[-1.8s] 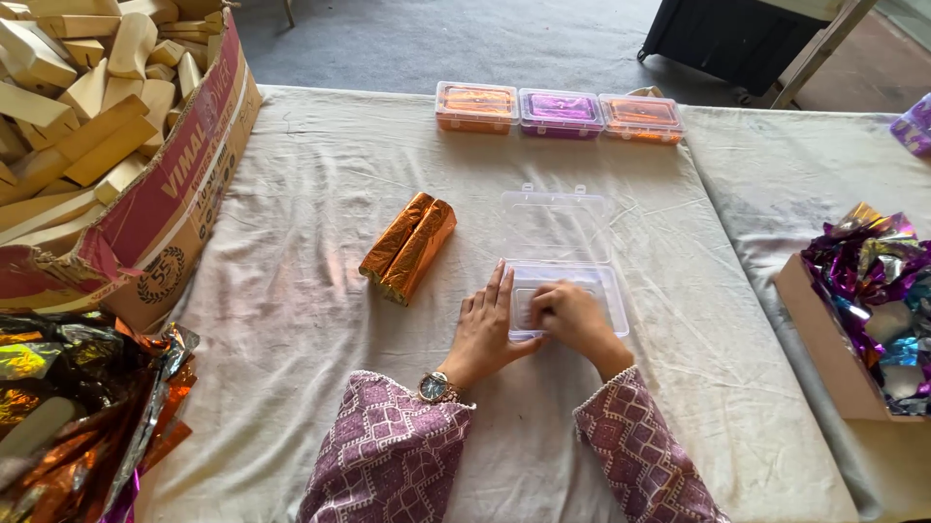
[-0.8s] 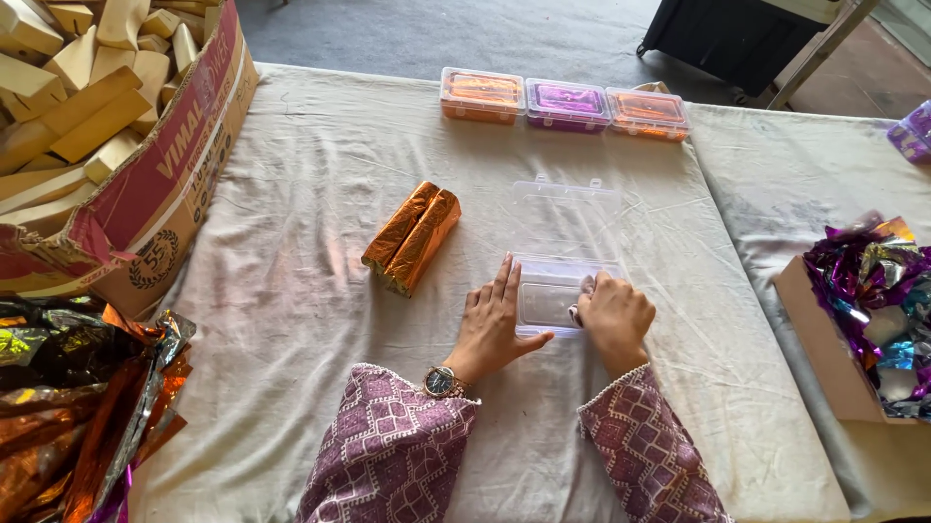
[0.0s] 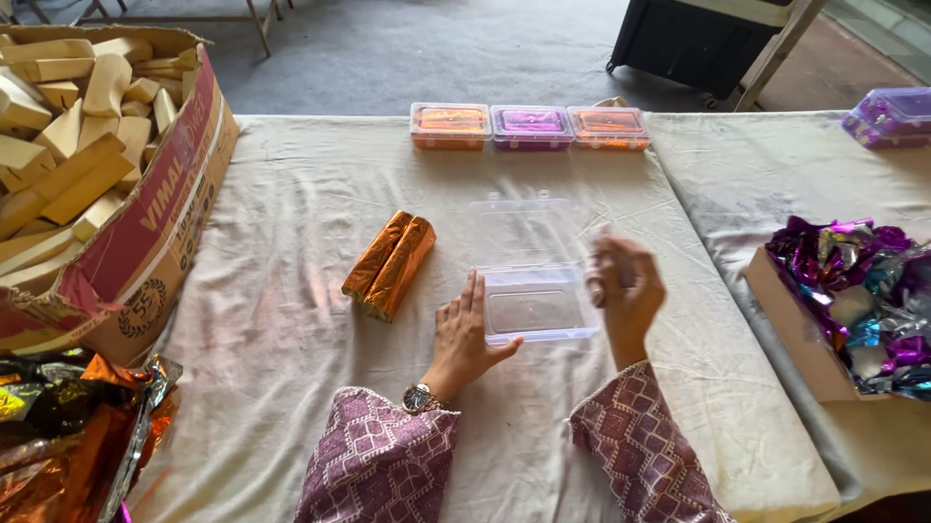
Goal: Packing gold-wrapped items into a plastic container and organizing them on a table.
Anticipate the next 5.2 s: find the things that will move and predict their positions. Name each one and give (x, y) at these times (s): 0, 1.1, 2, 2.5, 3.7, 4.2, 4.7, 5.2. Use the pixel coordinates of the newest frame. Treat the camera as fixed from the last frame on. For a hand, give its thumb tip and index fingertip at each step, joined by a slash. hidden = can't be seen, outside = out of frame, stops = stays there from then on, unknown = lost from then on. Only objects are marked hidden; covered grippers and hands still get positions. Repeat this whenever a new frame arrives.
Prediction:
pale pink cloth: (602, 269) (649, 279) stops
orange-gold foil-wrapped bar: (400, 269) (400, 269) (413, 259) (419, 259) (500, 259) (531, 292) stops
left hand: (520, 343)/(474, 274) (450, 277)/(428, 254) (422, 288)/(399, 251) (427, 291)/(410, 249) (488, 279)/(452, 247) (513, 299)/(491, 265) (515, 304)/(497, 264) (514, 305)/(499, 262)
right hand: (606, 254)/(610, 241) (527, 292)/(534, 261) (524, 289)/(534, 257) (526, 287)/(535, 256) (558, 268)/(557, 242) (565, 270)/(571, 239) (569, 269)/(560, 247) (562, 275)/(555, 252)

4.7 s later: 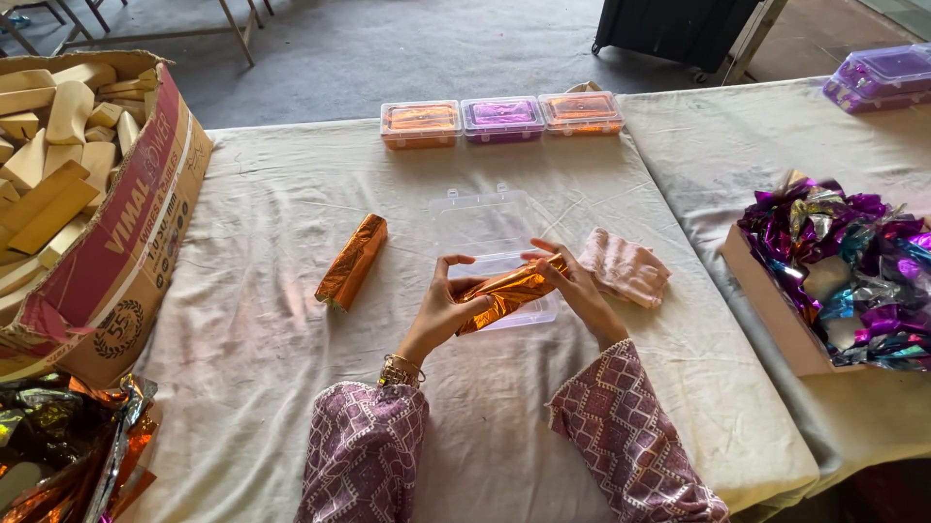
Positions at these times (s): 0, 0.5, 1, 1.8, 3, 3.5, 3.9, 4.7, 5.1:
orange-gold foil-wrapped bar: (509, 292) (507, 291) (506, 297) (507, 304) (507, 307) (510, 306) (507, 307) (501, 307) (491, 308)
left hand: (490, 300)/(471, 261) (490, 301)/(473, 260) (484, 301)/(487, 284) (484, 303)/(480, 295) (494, 335)/(472, 296) (497, 334)/(473, 290) (495, 332)/(474, 297) (497, 333)/(476, 281) (485, 306)/(464, 264)
right hand: (540, 262)/(534, 240) (534, 268)/(529, 245) (532, 277)/(526, 274) (524, 285)/(528, 288) (525, 336)/(532, 295) (531, 321)/(529, 284) (545, 307)/(538, 293) (499, 293)/(505, 271) (495, 299)/(499, 253)

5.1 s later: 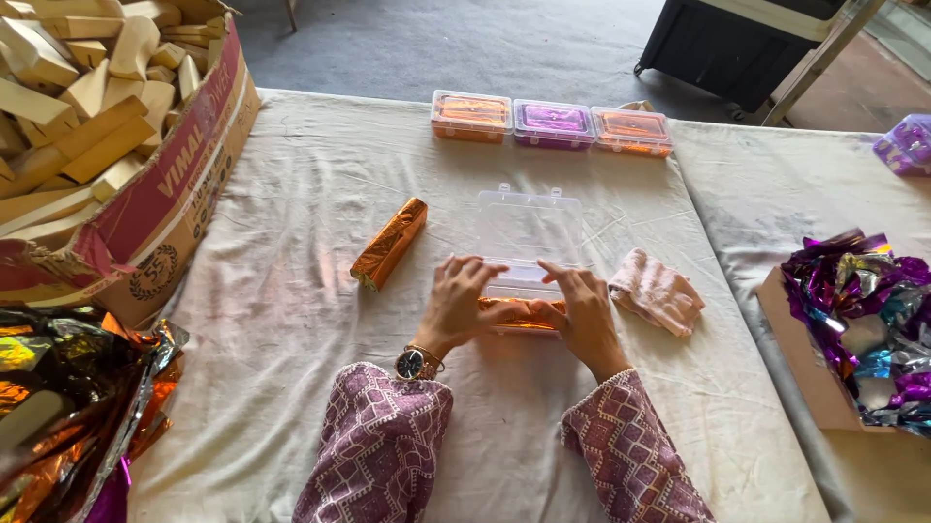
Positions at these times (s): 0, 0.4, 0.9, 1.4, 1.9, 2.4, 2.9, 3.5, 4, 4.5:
orange-gold foil-wrapped bar: (388, 244) (388, 244) (389, 243) (394, 234) (437, 233) (531, 275) (529, 283) stops
left hand: (517, 311)/(502, 265) (402, 245)/(348, 202) (389, 265)/(341, 216) (397, 247)/(360, 218) (435, 239)/(395, 198) (513, 284)/(502, 233) (514, 291)/(512, 248) (517, 298)/(513, 269) (522, 290)/(519, 274) (511, 283)/(507, 275)
right hand: (530, 305)/(542, 260) (544, 283)/(553, 260) (552, 283)/(555, 264) (552, 282)/(555, 264) (556, 281)/(559, 264) (578, 274)/(582, 257) (576, 275)/(578, 257) (535, 298)/(539, 278) (546, 295)/(538, 280) (543, 296)/(541, 277)

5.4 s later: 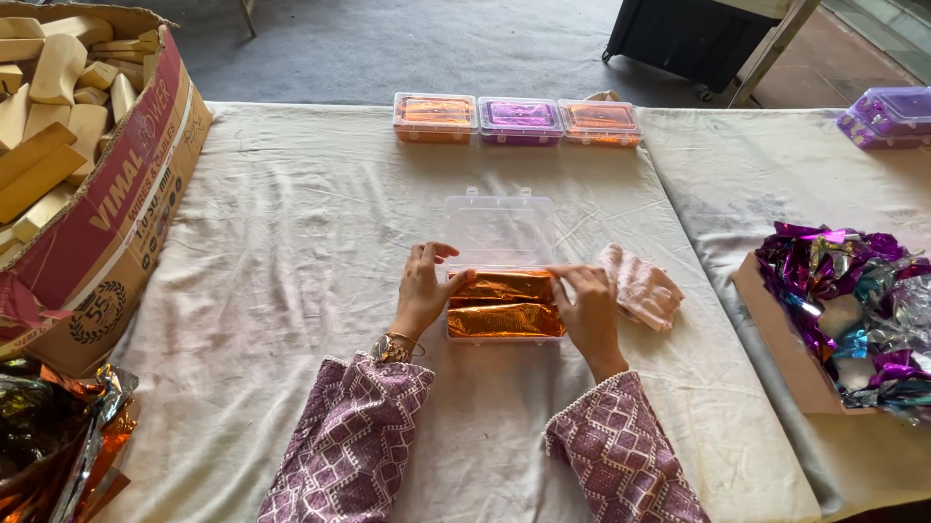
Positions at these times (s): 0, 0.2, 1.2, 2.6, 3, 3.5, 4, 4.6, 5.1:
clear plastic hinged container: (505, 307) (505, 307) (510, 300) (507, 310) (500, 301) (493, 297) (480, 290) stops
orange-gold foil-wrapped bar: (505, 320) (505, 320) (505, 320) (505, 320) (505, 320) (505, 320) (485, 300) (483, 300) (481, 288)
orange-gold foil-wrapped bar: (505, 286) (503, 285) (503, 285) (503, 285) (503, 285) (503, 285) (483, 273) stops
left hand: (476, 275)/(452, 253) (473, 271)/(439, 241) (438, 269)/(456, 254) (489, 365)/(501, 310) (484, 340)/(502, 297) (486, 333)/(504, 295) (477, 320)/(483, 276) (463, 316)/(458, 270) (460, 306)/(444, 255)
right hand: (553, 280)/(551, 269) (558, 276)/(558, 268) (612, 256)/(575, 259) (551, 286)/(543, 269) (550, 273)/(546, 258) (545, 274)/(531, 275) (509, 313)/(521, 271) (518, 308)/(523, 262) (515, 304)/(519, 257)

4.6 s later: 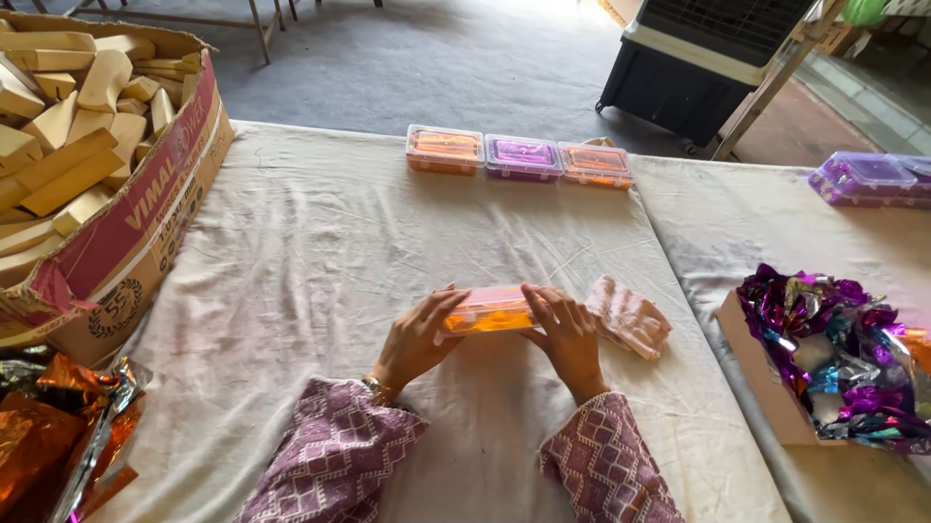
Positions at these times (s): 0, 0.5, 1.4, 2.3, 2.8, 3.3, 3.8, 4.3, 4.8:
pale pink cloth: (628, 317) (628, 317) (628, 317) (601, 293) (526, 304) (517, 294) (520, 292) (511, 329) (486, 315)
left hand: (465, 334)/(465, 289) (464, 324)/(452, 275) (472, 337)/(476, 305) (482, 381)/(466, 285) (488, 370)/(454, 278) (481, 364)/(443, 277) (483, 365)/(446, 278) stops
right hand: (519, 330)/(526, 285) (516, 325)/(522, 280) (528, 324)/(535, 292) (606, 303)/(603, 286) (519, 314)/(526, 303) (512, 312)/(525, 286) (519, 302)/(528, 280) (516, 339)/(513, 330) (479, 340)/(476, 316)

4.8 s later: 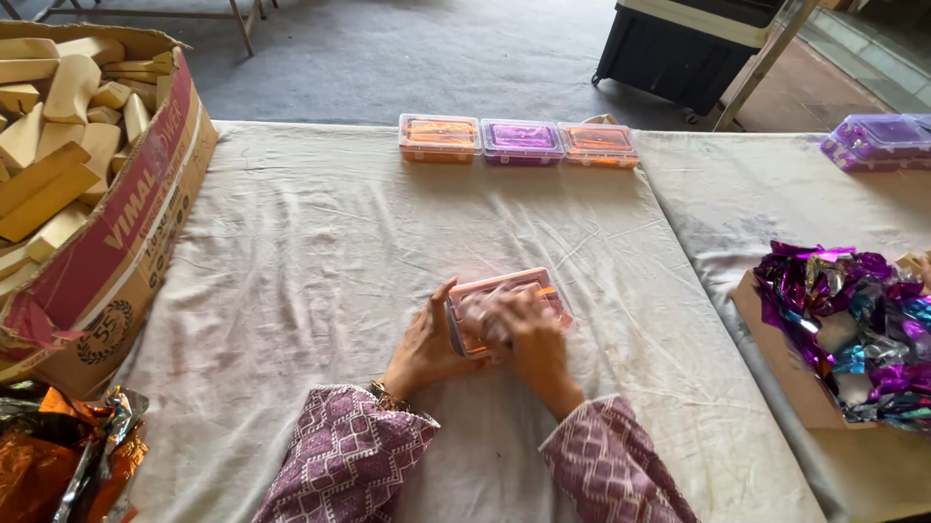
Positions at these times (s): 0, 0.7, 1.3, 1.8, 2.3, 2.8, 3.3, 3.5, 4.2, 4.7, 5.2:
pale pink cloth: (492, 312) (507, 303) (520, 284) (485, 319) (478, 328) (510, 289) (515, 307) (489, 323) (488, 304) (511, 322) (515, 284)
orange-gold foil-wrapped bar: (506, 293) (487, 297) (494, 298) (509, 292) (508, 294) (488, 300) (496, 295) (506, 294) (513, 289) (505, 294) (489, 298)
right hand: (487, 334)/(481, 310) (507, 325)/(501, 299) (522, 302)/(524, 271) (486, 341)/(469, 323) (483, 347)/(474, 324) (505, 309)/(507, 276) (517, 323)/(507, 310) (493, 335)/(487, 314) (482, 326)/(470, 296) (524, 327)/(511, 315) (509, 297)/(512, 270)

